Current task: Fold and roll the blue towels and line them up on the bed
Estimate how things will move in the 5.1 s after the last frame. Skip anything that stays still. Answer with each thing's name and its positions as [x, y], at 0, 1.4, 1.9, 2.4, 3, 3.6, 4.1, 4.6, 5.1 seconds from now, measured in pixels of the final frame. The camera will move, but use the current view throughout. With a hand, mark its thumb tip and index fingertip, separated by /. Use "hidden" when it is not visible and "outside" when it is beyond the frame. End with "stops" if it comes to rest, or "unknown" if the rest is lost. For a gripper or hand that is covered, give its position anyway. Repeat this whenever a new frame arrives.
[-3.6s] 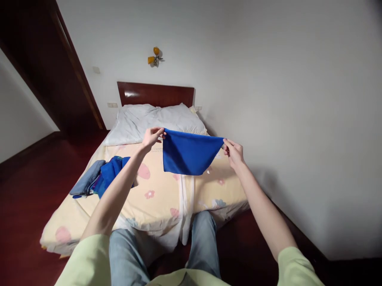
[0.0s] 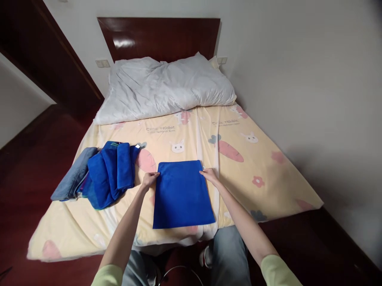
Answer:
blue square towel: [182, 193] [182, 188] [182, 187] [182, 190] [183, 195] [184, 202] [184, 201] [183, 192] [183, 193]
left hand: [162, 173]/[160, 176] [180, 183]/[179, 173] [179, 201]/[179, 188] [167, 228]/[168, 210] [160, 231]/[169, 219] [154, 230]/[162, 223] [155, 226]/[161, 222] [156, 216]/[157, 214] [156, 218]/[155, 217]
right hand: [198, 171]/[204, 175] [182, 183]/[180, 172] [186, 199]/[185, 187] [198, 221]/[196, 204] [216, 226]/[204, 218] [218, 222]/[210, 217] [217, 220]/[210, 219] [214, 210]/[212, 211] [213, 209]/[213, 204]

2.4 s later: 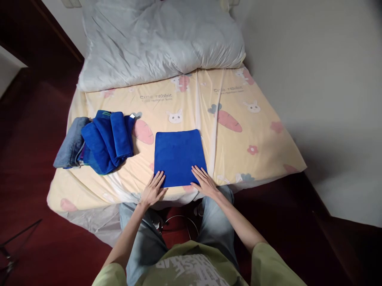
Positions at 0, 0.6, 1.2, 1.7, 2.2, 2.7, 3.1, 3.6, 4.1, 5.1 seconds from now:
blue square towel: [179, 157] [179, 162] [180, 167] [180, 167] [180, 159] [180, 160] [180, 160] [179, 161] [179, 160] [181, 165]
left hand: [166, 188]/[166, 174] [159, 190]/[167, 182] [154, 190]/[161, 184] [155, 186]/[160, 184] [155, 179]/[156, 178] [155, 181]/[154, 180] [156, 182]/[155, 182] [165, 187]/[170, 174] [160, 182]/[167, 172] [156, 185]/[156, 182]
right hand: [193, 182]/[191, 169] [208, 185]/[198, 180] [211, 183]/[203, 179] [210, 181]/[204, 180] [207, 174]/[206, 175] [207, 173]/[207, 169] [207, 174]/[208, 170] [199, 181]/[193, 170] [204, 178]/[194, 170] [207, 178]/[208, 180]

